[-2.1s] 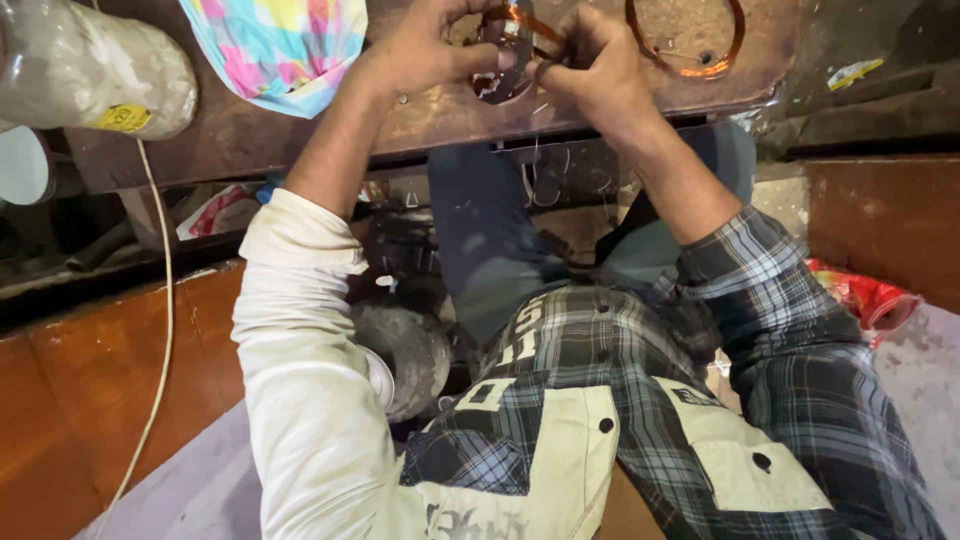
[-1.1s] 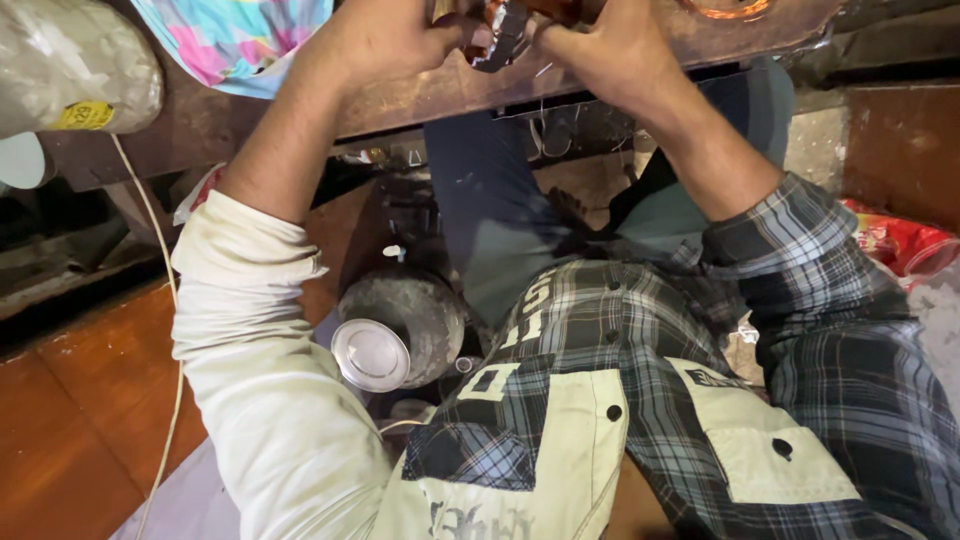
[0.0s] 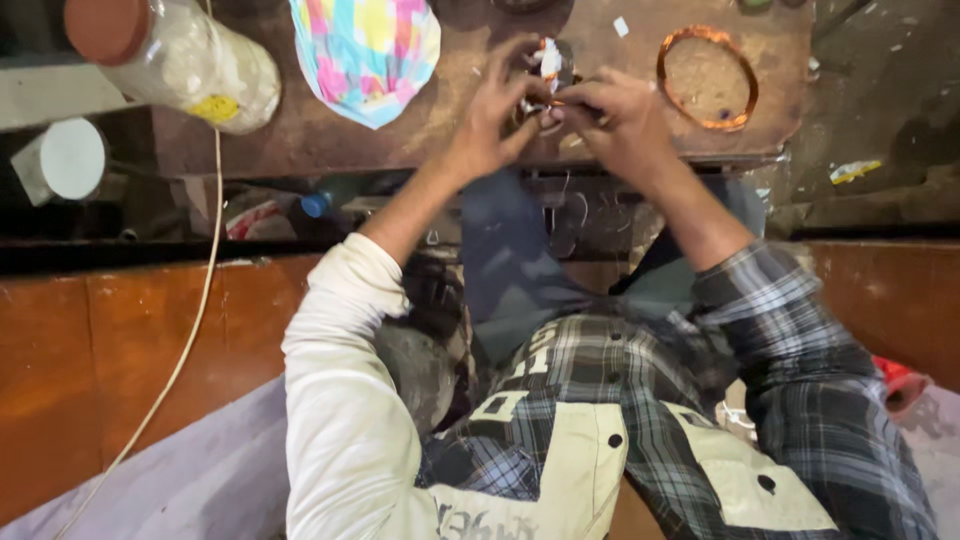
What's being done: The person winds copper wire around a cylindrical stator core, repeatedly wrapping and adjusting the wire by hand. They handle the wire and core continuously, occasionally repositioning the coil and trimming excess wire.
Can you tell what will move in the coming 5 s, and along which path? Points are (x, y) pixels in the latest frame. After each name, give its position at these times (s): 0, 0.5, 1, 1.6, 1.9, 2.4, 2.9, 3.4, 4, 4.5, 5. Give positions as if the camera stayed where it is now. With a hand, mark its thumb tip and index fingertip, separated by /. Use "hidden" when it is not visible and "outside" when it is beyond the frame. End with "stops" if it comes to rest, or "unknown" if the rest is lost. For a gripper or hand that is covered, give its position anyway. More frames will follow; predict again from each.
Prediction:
copper wire coil: (552, 99) (566, 100) (576, 92) (575, 90) (570, 102) (568, 102) (567, 102) (555, 102) (551, 90) stops
left hand: (546, 117)/(544, 90) (534, 111)/(544, 92) (524, 125)/(538, 98) (537, 112)/(532, 98) (538, 95)/(540, 69) (564, 112)/(547, 63) (545, 116)/(538, 79) (564, 129)/(539, 80) (537, 88)/(533, 82) (552, 93)/(547, 77) (546, 88)/(550, 76)
right hand: (555, 112)/(557, 90) (562, 124)/(570, 110) (569, 126)/(574, 111) (568, 122)/(576, 111) (566, 121)/(579, 82) (568, 120)/(568, 75) (568, 147)/(575, 110) (652, 87)/(589, 69) (557, 93)/(565, 73) (564, 92)/(566, 83) (562, 94)/(570, 84)

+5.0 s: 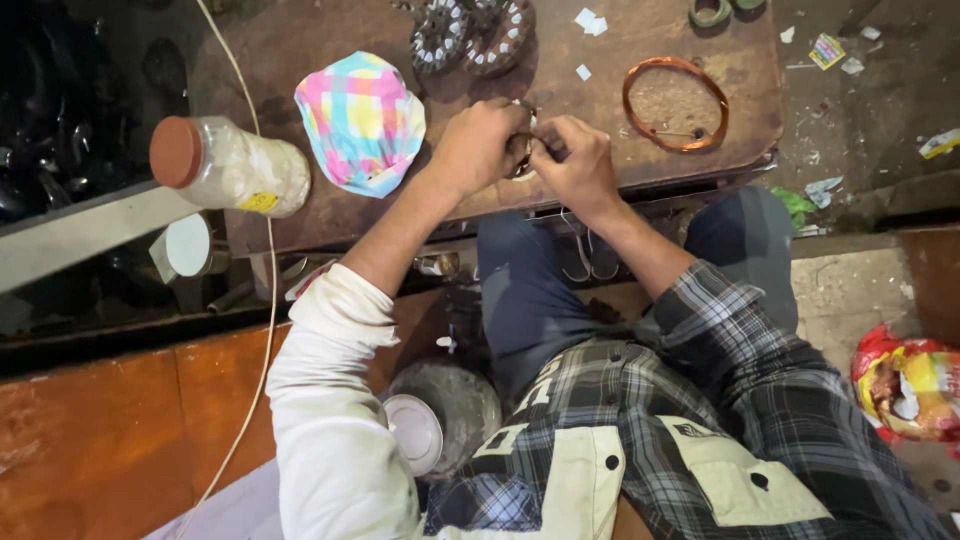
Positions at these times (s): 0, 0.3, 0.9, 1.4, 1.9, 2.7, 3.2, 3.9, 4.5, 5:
copper wire coil: (521, 147) (526, 150) (525, 160) (519, 155) (522, 158) (517, 161) (514, 163) (518, 166) (523, 153) (523, 147)
left hand: (519, 140)/(520, 130) (519, 140)/(522, 129) (508, 150)/(514, 124) (512, 136)/(513, 92) (508, 143)/(502, 132) (507, 145)/(512, 128) (502, 148)/(505, 123) (508, 140)/(517, 98) (485, 153)/(466, 114) (515, 156)/(477, 117)
right hand: (535, 143)/(541, 133) (534, 145)/(551, 141) (537, 140)/(537, 128) (538, 140)/(541, 130) (539, 151)/(538, 140) (536, 144)/(538, 135) (539, 144)/(541, 135) (537, 143)/(536, 144) (804, 471)/(793, 457) outside

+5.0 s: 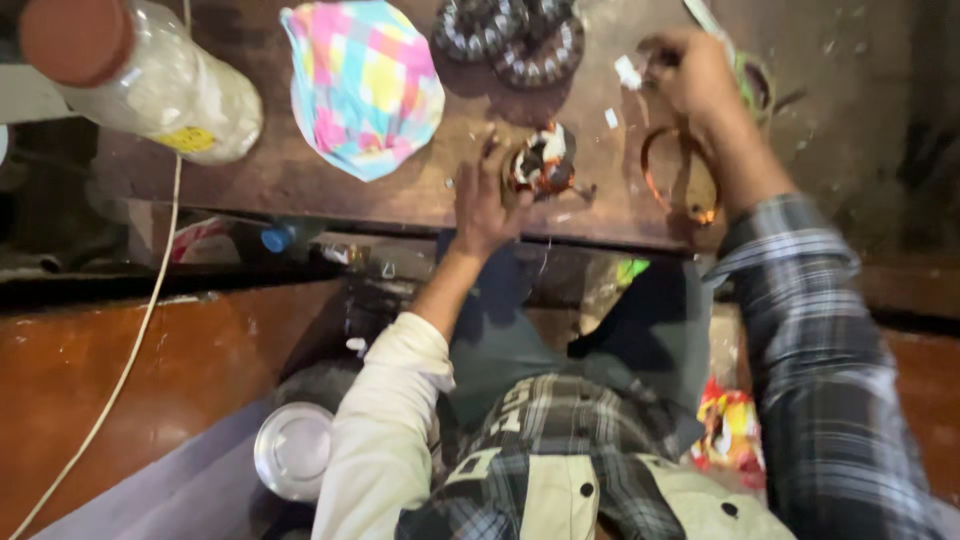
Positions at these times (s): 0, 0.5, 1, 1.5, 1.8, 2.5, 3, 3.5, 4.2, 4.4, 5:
stator core with shaft and copper windings: (542, 162) (544, 156) (534, 145) (534, 138) (531, 140) (528, 143) (535, 153) (559, 176) stops
copper wire coil: (546, 180) (553, 170) (544, 153) (542, 146) (541, 147) (534, 151) (534, 176) (533, 200) stops
small white insulation paper piece: (626, 69) (621, 58) (611, 46) (614, 52) (591, 78) (532, 227) (577, 218) (564, 190) (574, 194) stops
left hand: (537, 187)/(506, 133) (540, 182)/(508, 129) (525, 162)/(503, 120) (522, 153)/(504, 116) (516, 152)/(500, 119) (525, 226)/(523, 211) (518, 127)/(497, 106) (547, 165)/(553, 134) (548, 176)/(548, 137) stops
right hand: (641, 61)/(634, 37) (630, 57)/(615, 32) (595, 42)/(606, 18) (604, 26)/(615, 18) (605, 78)/(600, 51) (528, 227)/(532, 203) (581, 226)/(591, 212) (568, 200)/(575, 186) (581, 205)/(585, 187) stops

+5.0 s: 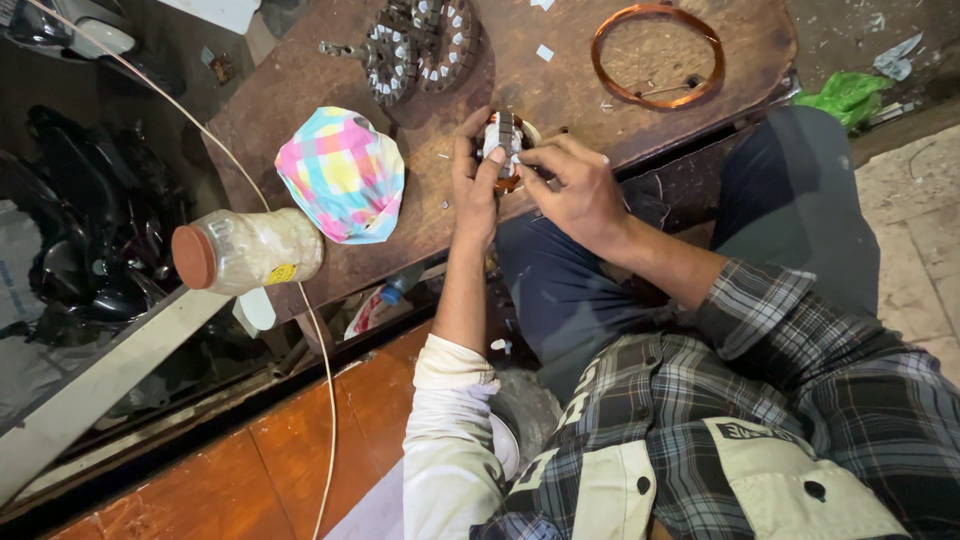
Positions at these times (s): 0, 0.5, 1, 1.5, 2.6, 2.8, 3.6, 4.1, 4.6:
copper wire coil: (507, 180) (508, 180) (506, 168) (503, 169) (500, 133) (502, 135) (508, 111) stops
left hand: (500, 151)/(487, 113) (499, 153)/(487, 115) (503, 168)/(488, 113) (506, 169)/(488, 114) (447, 143)/(453, 92) (493, 160)/(484, 128) (507, 95)/(514, 107) (496, 152)/(491, 129) (499, 159)/(490, 132)
right hand: (526, 172)/(524, 153) (520, 165)/(518, 151) (530, 162)/(526, 152) (522, 158)/(519, 149) (510, 200)/(481, 75) (512, 202)/(484, 83) (517, 128)/(505, 107) (517, 130)/(505, 117) (522, 146)/(507, 122)

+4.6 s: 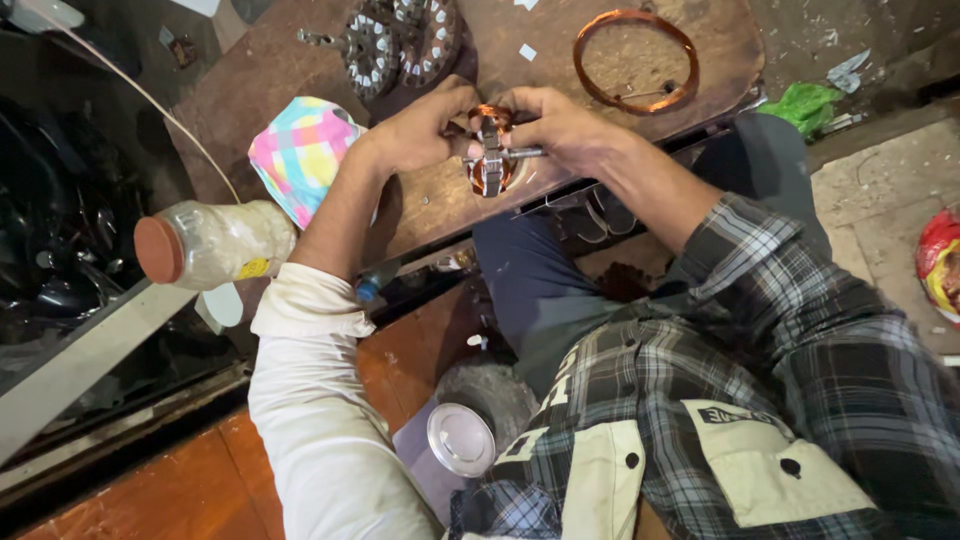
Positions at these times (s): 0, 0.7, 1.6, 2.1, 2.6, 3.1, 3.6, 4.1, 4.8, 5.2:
left hand: (481, 156)/(473, 128) (483, 152)/(477, 125) (484, 127)/(483, 123) (482, 80)/(488, 80) (493, 127)/(485, 102) (500, 168)/(479, 126) (498, 168)/(480, 138) (486, 160)/(473, 139) (476, 166)/(478, 148) (475, 154)/(475, 142)
right hand: (504, 143)/(489, 119) (507, 142)/(491, 119) (508, 118)/(501, 110) (490, 152)/(498, 99) (499, 139)/(502, 124) (503, 136)/(503, 131) (506, 146)/(511, 136) (507, 151)/(507, 141) (508, 148)/(512, 138) (511, 156)/(515, 143)

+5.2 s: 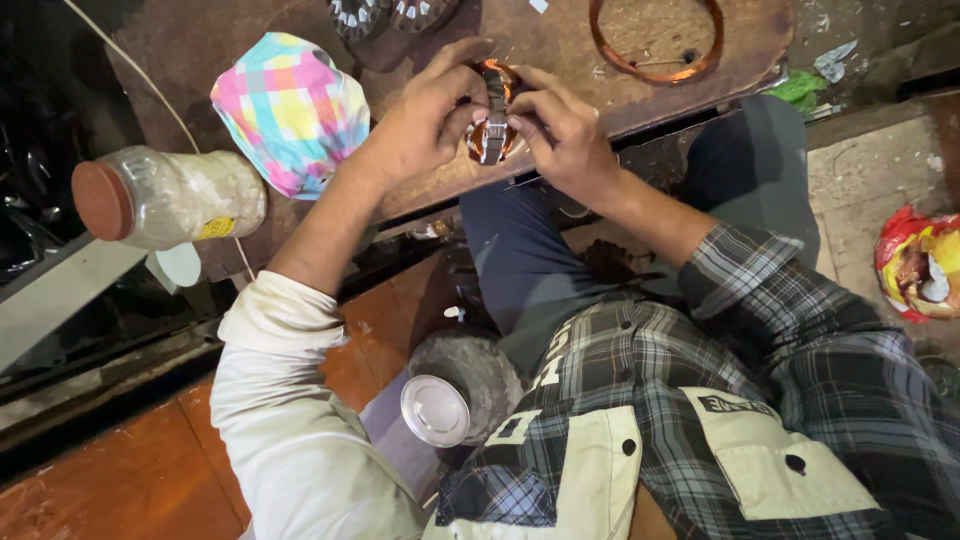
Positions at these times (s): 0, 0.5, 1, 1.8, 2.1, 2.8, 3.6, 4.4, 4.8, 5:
copper wire coil: (497, 75) (498, 70) (491, 91) (495, 95) (498, 96) (506, 99) (506, 111) (503, 116) (495, 97) (495, 97)
left hand: (475, 113)/(477, 99) (497, 130)/(458, 47) (501, 139)/(486, 82) (499, 140)/(479, 98) (504, 140)/(484, 96) (488, 121)/(490, 99) (493, 126)/(492, 109) (487, 130)/(489, 114) (457, 129)/(443, 99) (424, 134)/(399, 119)
right hand: (514, 118)/(519, 105) (515, 102)/(532, 48) (510, 118)/(512, 91) (517, 112)/(523, 103) (525, 115)/(528, 102) (522, 119)/(520, 104) (522, 123)/(528, 107) (521, 134)/(525, 114) (580, 10)/outside outside

